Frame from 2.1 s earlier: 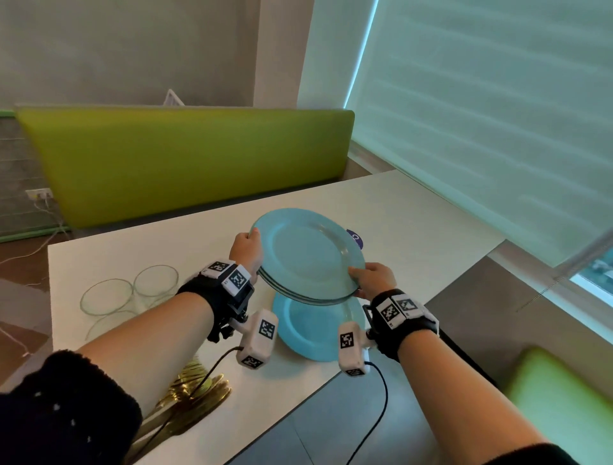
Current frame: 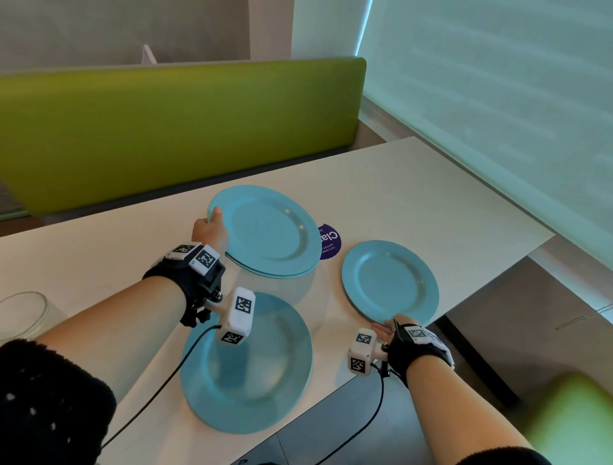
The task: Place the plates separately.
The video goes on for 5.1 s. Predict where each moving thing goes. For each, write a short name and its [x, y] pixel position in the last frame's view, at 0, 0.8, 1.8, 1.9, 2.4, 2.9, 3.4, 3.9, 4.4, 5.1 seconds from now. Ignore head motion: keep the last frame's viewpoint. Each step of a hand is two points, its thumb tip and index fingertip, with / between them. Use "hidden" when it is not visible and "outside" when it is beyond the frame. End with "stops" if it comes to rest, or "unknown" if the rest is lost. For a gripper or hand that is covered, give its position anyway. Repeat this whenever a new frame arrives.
grey-blue plate: [265, 238] [248, 238] [259, 227] [249, 231] [217, 234] [202, 233] [194, 228] stops
light blue plate: [264, 230] [242, 230] [115, 195] [110, 194] [102, 193] [86, 199] [88, 205] [95, 207] [110, 201] [273, 196]
left hand: [215, 206]/[214, 223] [183, 196]/[193, 221] [23, 183]/[46, 198] [17, 183]/[38, 198] outside/[28, 200] outside/[9, 205] outside/[10, 213] outside/[25, 215] [3, 188]/[41, 206] [181, 180]/[188, 195]
right hand: [392, 317]/[392, 316] [282, 244]/[282, 257] [283, 234]/[288, 234] [271, 236]/[277, 237] [231, 241]/[237, 243] [206, 247]/[216, 248] [206, 247]/[213, 250] [213, 248]/[214, 251] [206, 246]/[215, 254] [303, 210]/[301, 213]

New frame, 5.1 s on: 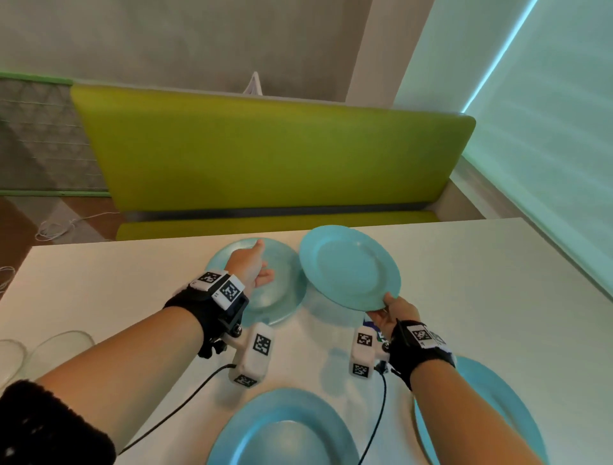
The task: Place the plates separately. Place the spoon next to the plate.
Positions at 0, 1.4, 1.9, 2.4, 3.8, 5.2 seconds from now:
light blue plate: [350, 268] [394, 269] stops
left hand: [261, 238]/[262, 251] [251, 242]/[249, 250] [262, 266]/[263, 270] [204, 404]/[200, 418] outside outside
right hand: [383, 297]/[378, 295] [408, 296]/[410, 300] [403, 317]/[411, 315] [340, 449]/[330, 462] outside outside

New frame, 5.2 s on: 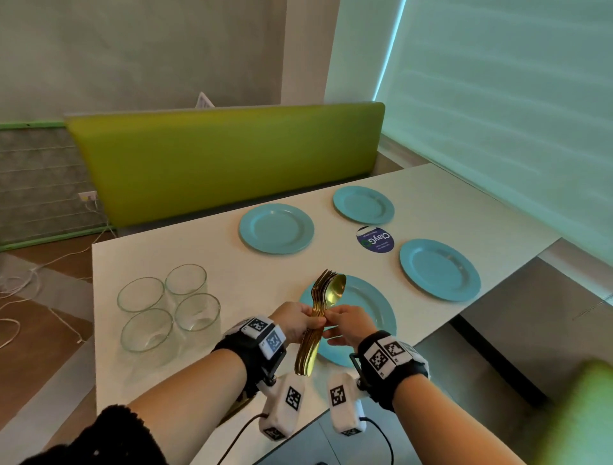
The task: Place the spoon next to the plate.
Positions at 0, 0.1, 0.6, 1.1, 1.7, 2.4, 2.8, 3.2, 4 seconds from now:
bunch of gold cutlery: [315, 319] [322, 312] [337, 272] [340, 270] [338, 263] [348, 253] [382, 247] [396, 237] [390, 221]
gold spoon: hidden [334, 313] [394, 284] [395, 293] [384, 294] stops
gold spoon: hidden hidden hidden hidden hidden hidden hidden [394, 258] [459, 267]
left hand: [323, 322]/[323, 322] [330, 315]/[329, 316] [337, 278]/[338, 277] [340, 275]/[340, 274] [338, 269]/[339, 269] [349, 264]/[350, 259] [384, 255]/[386, 251] [397, 245]/[400, 241] [387, 231]/[390, 227]
right hand: [326, 312]/[324, 317] [336, 307]/[334, 311] [393, 290]/[393, 291] [392, 296]/[392, 297] [390, 292]/[387, 299] [388, 269]/[387, 273] [384, 246]/[385, 252] [404, 240]/[405, 242] [466, 248]/[467, 253]

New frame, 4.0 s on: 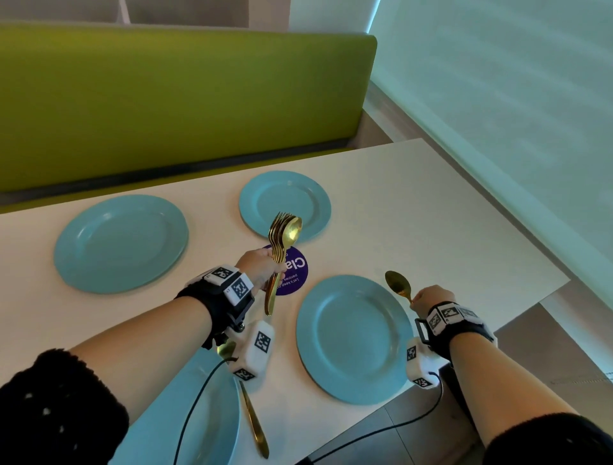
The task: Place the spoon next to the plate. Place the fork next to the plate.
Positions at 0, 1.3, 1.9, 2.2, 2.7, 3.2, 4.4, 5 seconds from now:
bunch of gold cutlery: [278, 261] [275, 264] [258, 287] [217, 296] [217, 251] [199, 216] [215, 219] [212, 227]
gold spoon: hidden hidden [265, 293] [227, 301] [234, 264] [337, 186] [328, 193] [330, 198]
left hand: [284, 269]/[286, 264] [279, 270]/[282, 267] [267, 298]/[268, 298] [227, 313]/[224, 311] [231, 257]/[226, 262] [212, 221]/[212, 220] [227, 222]/[228, 223] [228, 235]/[224, 233]
right hand: [413, 298]/[415, 303] [412, 300]/[411, 309] [284, 280]/[278, 276] [238, 294]/[232, 290] [252, 257]/[249, 257] [336, 187]/[344, 192] [335, 199]/[336, 204] [259, 207]/[258, 205]

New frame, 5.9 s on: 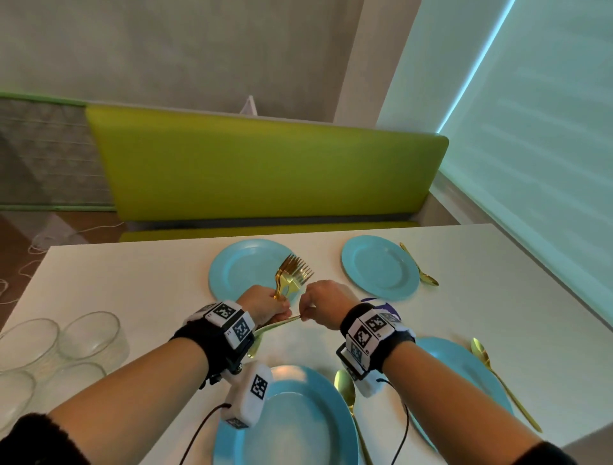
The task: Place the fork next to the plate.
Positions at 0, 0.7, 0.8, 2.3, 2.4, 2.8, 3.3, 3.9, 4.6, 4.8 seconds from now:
bunch of gold cutlery: [275, 301] [248, 270] [247, 270] [250, 270] [250, 270] [257, 270] [262, 271] [260, 262] [248, 263] [249, 264]
gold spoon: [292, 319] [322, 271] [317, 272] hidden [306, 270] stops
gold fork: hidden hidden hidden hidden hidden hidden [271, 273] [283, 277] [335, 268] [333, 267]
left hand: [288, 304]/[289, 309] [251, 271]/[258, 269] [251, 271]/[258, 269] [255, 271]/[260, 268] [255, 270]/[260, 268] [261, 271]/[265, 273] [270, 273]/[276, 275] [266, 261]/[270, 261] [254, 260]/[257, 263] [254, 260]/[257, 262]
right hand: [301, 309]/[298, 311] [320, 269]/[333, 272] [313, 270]/[326, 274] unknown

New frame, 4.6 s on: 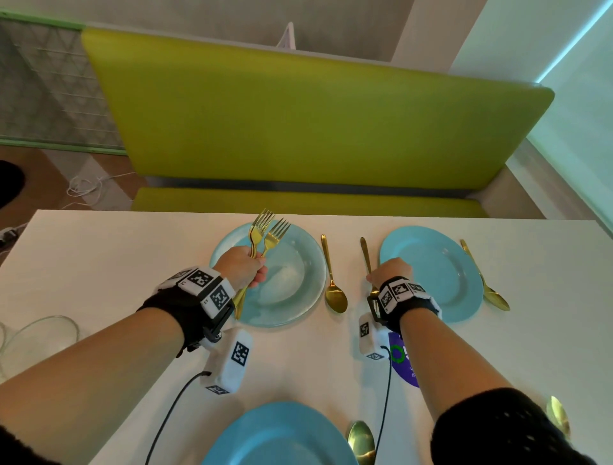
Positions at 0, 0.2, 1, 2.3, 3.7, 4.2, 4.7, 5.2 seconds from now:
bunch of gold cutlery: [254, 262] [255, 262] [258, 269] [104, 362] [103, 268] [110, 272] [112, 280] [96, 347]
gold fork: hidden hidden hidden [124, 403] [188, 277] [195, 270] [195, 275] [110, 319]
left hand: [262, 256]/[264, 263] [263, 257]/[265, 262] [266, 266]/[269, 270] [103, 357]/[123, 353] [111, 260]/[113, 263] [115, 265]/[119, 266] [115, 273]/[126, 274] [102, 342]/[109, 343]
right hand: [373, 270]/[382, 280] [372, 274]/[376, 282] [382, 271]/[381, 274] [155, 388]/[156, 384] [195, 278]/[203, 279] [199, 269]/[205, 274] [198, 267]/[216, 272] [102, 355]/[92, 367]

